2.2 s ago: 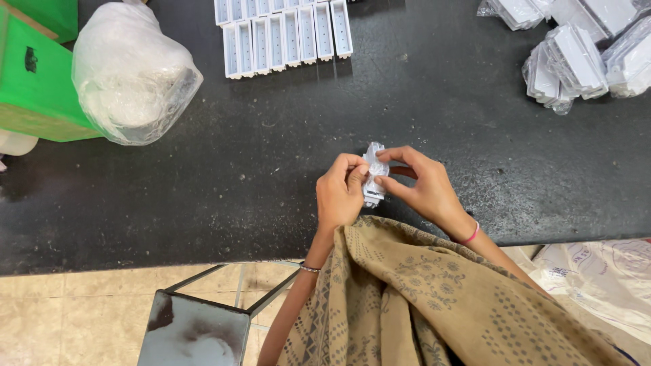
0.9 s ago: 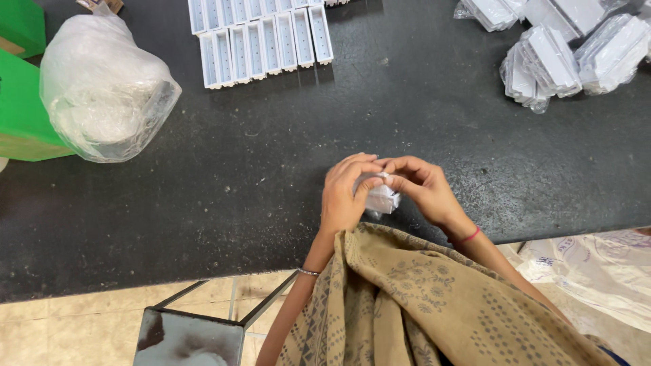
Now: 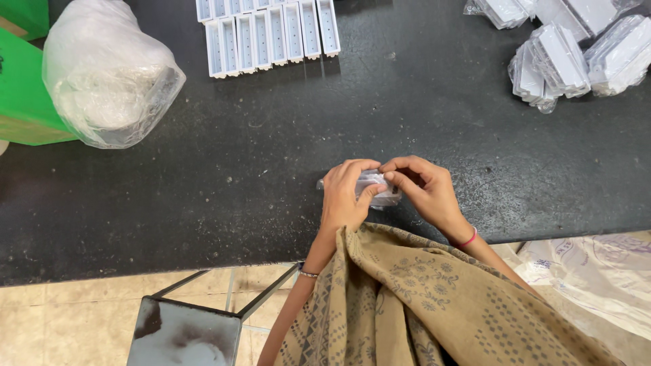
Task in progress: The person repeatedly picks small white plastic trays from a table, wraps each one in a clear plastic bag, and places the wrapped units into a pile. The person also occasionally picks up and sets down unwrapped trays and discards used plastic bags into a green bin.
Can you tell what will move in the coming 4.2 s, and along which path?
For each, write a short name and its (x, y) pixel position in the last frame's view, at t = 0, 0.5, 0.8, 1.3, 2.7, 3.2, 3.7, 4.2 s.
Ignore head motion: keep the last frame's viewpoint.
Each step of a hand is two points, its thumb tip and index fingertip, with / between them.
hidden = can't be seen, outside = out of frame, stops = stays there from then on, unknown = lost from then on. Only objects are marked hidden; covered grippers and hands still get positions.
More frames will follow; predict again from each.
white plastic tray: (369, 182) (369, 180) (365, 176) (365, 178) (359, 182) (357, 174) (357, 173) (360, 180)
white plastic tray: (376, 197) (377, 191) (371, 185) (373, 188) (361, 198) stops
left hand: (382, 184)/(372, 167) (375, 184)/(371, 169) (370, 182)/(369, 168) (371, 183)/(369, 168) (344, 176)/(343, 175) (355, 177)/(351, 175) (358, 181)/(356, 181) (353, 179)/(350, 177)
right hand: (392, 175)/(387, 169) (392, 170)/(387, 165) (394, 173)/(389, 168) (387, 162)/(384, 156) (377, 179)/(377, 176) (374, 186)/(372, 175) (374, 184)/(371, 176) (391, 167)/(385, 164)

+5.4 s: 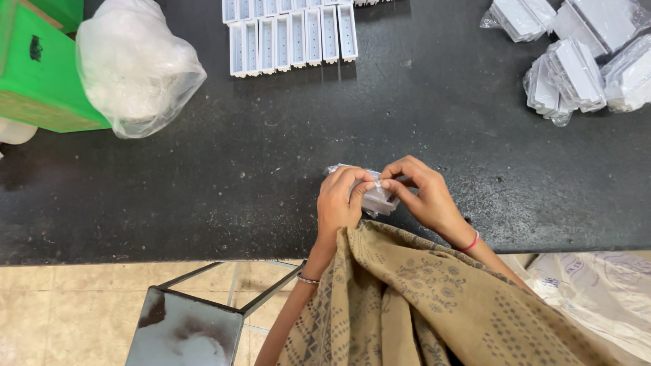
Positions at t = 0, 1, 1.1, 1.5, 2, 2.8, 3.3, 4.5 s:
white plastic tray: (370, 180) (369, 180) (372, 173) (372, 168) (383, 180) (369, 167) (359, 155) (364, 159)
white plastic tray: (375, 201) (371, 200) (374, 191) (382, 191) (383, 198) (375, 189) (357, 173) (358, 177)
small clear plastic wrapper: (373, 190) (370, 187) (373, 180) (376, 178) (383, 187) (369, 173) (359, 160) (363, 164)
left hand: (369, 181)/(365, 178) (355, 166)/(354, 166) (359, 167)/(357, 167) (377, 176)/(376, 177) (374, 171)/(373, 171) (372, 175)/(367, 173) (344, 163)/(342, 159) (348, 157)/(356, 146)
right hand: (386, 186)/(386, 179) (382, 176)/(381, 175) (388, 168)/(388, 167) (392, 180)/(389, 171) (396, 176)/(393, 174) (389, 165)/(386, 157) (369, 169)/(370, 167) (387, 152)/(384, 146)

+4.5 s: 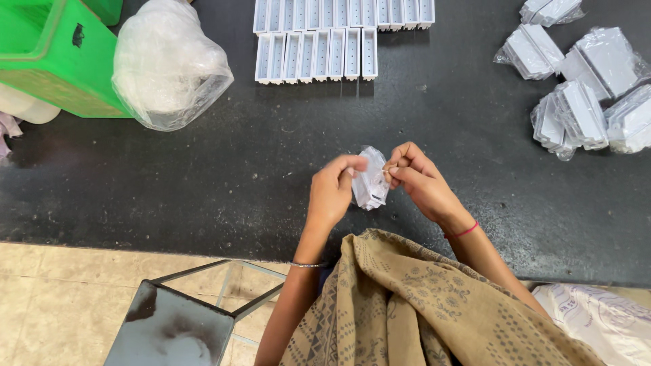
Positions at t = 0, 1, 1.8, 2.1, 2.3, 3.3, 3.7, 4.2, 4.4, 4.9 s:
white plastic tray: (372, 173) (386, 166) (350, 135) (350, 139) (352, 154) (367, 177) (392, 162) (420, 162) (414, 172) (378, 176)
white plastic tray: (366, 189) (382, 183) (355, 153) (353, 157) (352, 172) (379, 197) stops
small clear plastic wrapper: (370, 178) (386, 171) (356, 141) (354, 143) (352, 146) (351, 162) (346, 169) (350, 152) stops
left hand: (357, 169)/(366, 160) (372, 158)/(370, 157) (330, 139)/(327, 133) (322, 136)/(321, 133) (323, 147)/(323, 143) (329, 153)/(335, 153) (319, 159)/(323, 156) (336, 167)/(325, 142) (380, 162)/(370, 141) (359, 160)/(352, 155)
right hand: (395, 168)/(393, 162) (390, 199)/(390, 195) (447, 200)/(453, 201) (387, 187)/(387, 180) (370, 176)/(368, 161) (382, 187)/(384, 165) (404, 175)/(402, 162) (424, 179)/(400, 175) (415, 188)/(392, 188) (419, 179)/(396, 184)

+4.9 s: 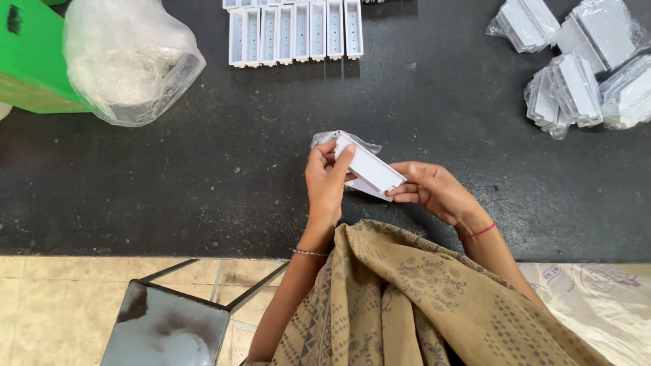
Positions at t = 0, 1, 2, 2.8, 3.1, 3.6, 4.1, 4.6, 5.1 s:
white plastic tray: (368, 165) (374, 34) (365, 29) stops
white plastic tray: (368, 189) (368, 189) (371, 184) (406, 123) (411, 98) (398, 67) (385, 29) stops
small clear plastic wrapper: (338, 141) (338, 141) (338, 141) (323, 154) (322, 154) (324, 162) (308, 182) (242, 175) (168, 143)
left hand: (348, 148)/(341, 141) (271, 202)/(271, 194) (333, 175)/(333, 157) (344, 185)/(321, 158) (343, 184)/(321, 159) (335, 188)/(321, 165) (313, 200)/(325, 188) (281, 189)/(280, 176) (248, 154)/(237, 140)
right hand: (410, 165)/(387, 169) (369, 61)/(386, 47) (384, 207)/(386, 178) (410, 153)/(418, 137) (408, 133)/(424, 110) (397, 93)/(409, 76) (385, 52)/(395, 35) (277, 197)/(258, 168) (263, 143)/(242, 134)

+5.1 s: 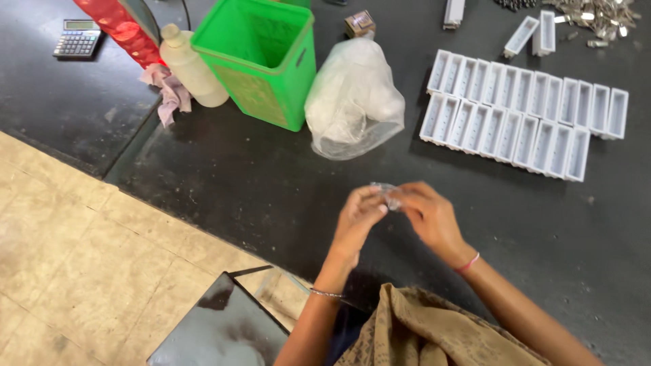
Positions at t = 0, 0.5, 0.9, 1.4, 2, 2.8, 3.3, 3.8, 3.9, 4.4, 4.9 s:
plastic-wrapped pack of white trays: outside outside outside outside outside outside (628, 300) (582, 308) (582, 310) (589, 300) (600, 299)
large translucent bag of wrappers: (353, 100) (353, 94) (352, 92) (352, 96) (369, 105) stops
left hand: (381, 208)/(374, 191) (345, 156)/(340, 157) (346, 163)/(341, 165) (325, 174)/(321, 172) (299, 197)/(291, 189) (369, 236)/(366, 226) (521, 291)/(506, 255) (477, 282)/(484, 259) (476, 280)/(487, 259) (474, 265)/(481, 241) (513, 293)/(513, 260)
right hand: (404, 205)/(391, 191) (342, 134)/(338, 129) (325, 134)/(319, 127) (324, 149)/(315, 139) (546, 270)/(549, 260) (647, 256)/outside (499, 278)/(560, 255) (516, 292)/(516, 268) (518, 292)/(517, 273) (523, 276)/(523, 272) (519, 275)/(516, 279)

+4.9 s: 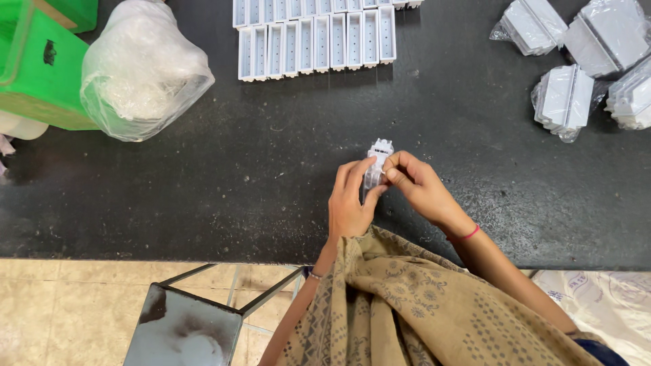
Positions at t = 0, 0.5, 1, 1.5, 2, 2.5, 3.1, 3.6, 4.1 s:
plastic-wrapped pack of white trays: (377, 166) (376, 173) (381, 171) (381, 185) (384, 184) (384, 185) (380, 186) (377, 187) (372, 176)
left hand: (383, 187)/(372, 159) (369, 191)/(378, 167) (372, 176)/(381, 156) (374, 177)/(382, 162) (390, 175)/(388, 167) (387, 176)/(384, 168) (383, 174)/(381, 168) (379, 161)/(376, 160) (291, 131)/(276, 119)
right hand: (387, 170)/(387, 174) (403, 169)/(401, 166) (401, 163)/(402, 159) (396, 167)/(394, 163) (403, 165)/(399, 165) (399, 166)/(398, 162) (393, 177)/(393, 171) (390, 173)/(391, 164) (397, 153)/(400, 147)

